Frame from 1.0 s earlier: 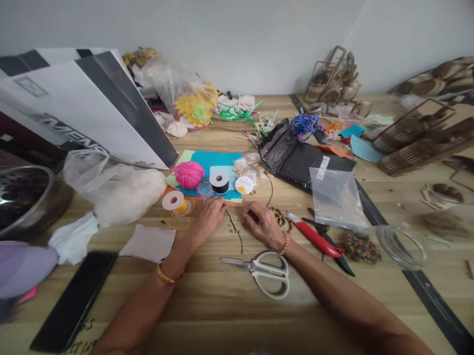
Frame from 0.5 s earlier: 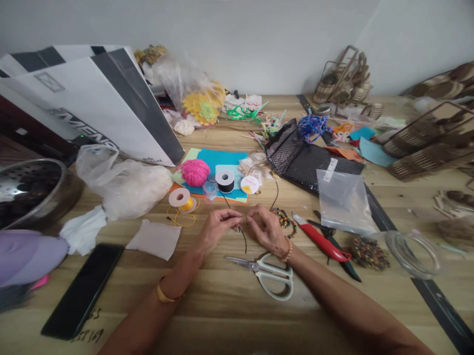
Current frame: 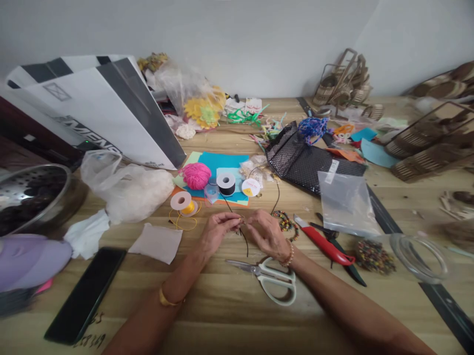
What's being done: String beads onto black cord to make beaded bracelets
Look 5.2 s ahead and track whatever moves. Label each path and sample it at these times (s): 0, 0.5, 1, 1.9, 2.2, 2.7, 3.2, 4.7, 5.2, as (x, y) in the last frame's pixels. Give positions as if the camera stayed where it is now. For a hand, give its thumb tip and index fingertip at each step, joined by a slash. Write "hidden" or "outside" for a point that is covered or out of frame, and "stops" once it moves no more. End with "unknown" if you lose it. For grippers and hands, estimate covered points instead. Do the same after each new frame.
clear plastic jar of beads: (398, 258) (398, 258) (398, 258) (398, 258) (398, 258) (398, 258) (398, 258) (398, 258) (408, 258)
left hand: (241, 222)/(240, 219) (240, 221)/(240, 218) (241, 221)/(240, 219) (245, 226)/(241, 223) (243, 224)/(240, 227) (241, 221)/(239, 225) (230, 211)/(231, 209) (298, 232)/(300, 232) (411, 282)/(407, 268)
right hand: (250, 226)/(246, 227) (249, 227)/(244, 227) (249, 226)/(243, 228) (248, 226)/(244, 229) (247, 227)/(244, 230) (247, 226)/(245, 229) (248, 225)/(247, 228) (251, 216)/(253, 219) (253, 215)/(253, 219)

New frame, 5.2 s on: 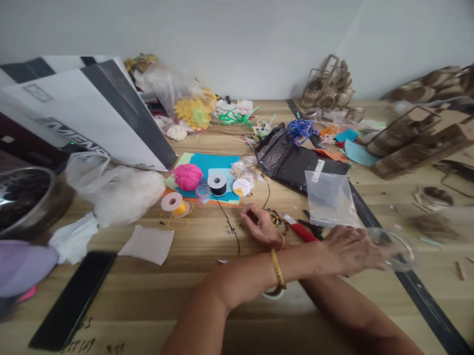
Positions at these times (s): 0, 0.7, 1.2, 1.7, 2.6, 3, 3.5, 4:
clear plastic jar of beads: (381, 248) (206, 238) (184, 222) (183, 218) stops
left hand: (384, 270)/(381, 258) (205, 257)/(198, 251) (177, 236)/(177, 228) (215, 240)/(218, 246) (233, 223)/(237, 226) (237, 223)/(233, 219) (234, 220)/(233, 216) (234, 220)/(233, 216)

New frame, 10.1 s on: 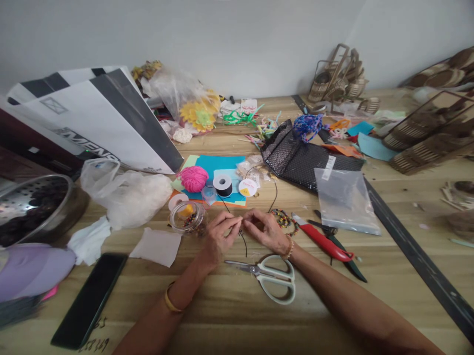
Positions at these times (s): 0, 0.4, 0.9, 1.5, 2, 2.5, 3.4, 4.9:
left hand: (239, 222)/(245, 220) (239, 223)/(243, 221) (237, 220)/(240, 221) (240, 219)/(242, 223) (239, 218)/(243, 215) (239, 223)/(244, 219) (241, 222)/(240, 224) (249, 232)/(251, 217)

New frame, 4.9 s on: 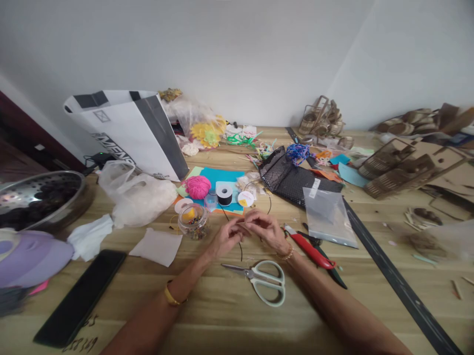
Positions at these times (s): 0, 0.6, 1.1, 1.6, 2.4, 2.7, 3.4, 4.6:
white spool with yellow label: (246, 199) (246, 199) (246, 199) (246, 199) (243, 202) (241, 212) (242, 207) (242, 207)
thin beading string: (241, 224) (247, 226) (251, 218) (253, 220) (246, 215) (245, 218) (247, 216) (243, 223)
left hand: (247, 235)/(248, 223) (248, 236)/(247, 239) (237, 227)/(248, 226) unknown
right hand: (248, 226)/(246, 226) (249, 218)/(250, 220) (253, 215)/(255, 219) (255, 221)/(256, 225) (249, 212)/(250, 217) (247, 215)/(247, 220) (248, 215)/(250, 220) (242, 226)/(243, 228)

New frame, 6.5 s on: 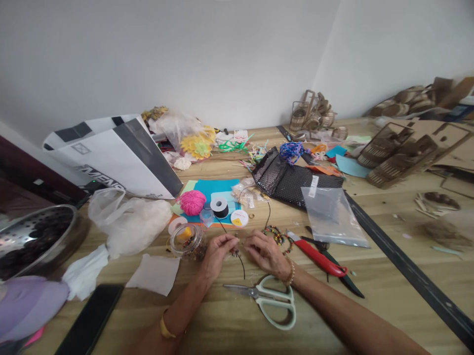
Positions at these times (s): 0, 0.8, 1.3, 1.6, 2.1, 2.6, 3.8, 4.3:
left hand: (238, 240)/(235, 247) (240, 242)/(238, 248) (242, 244)/(241, 249) (242, 243)/(240, 250) (243, 245)/(243, 249) (243, 245)/(242, 249) (235, 252)/(238, 256) (237, 241)/(237, 246)

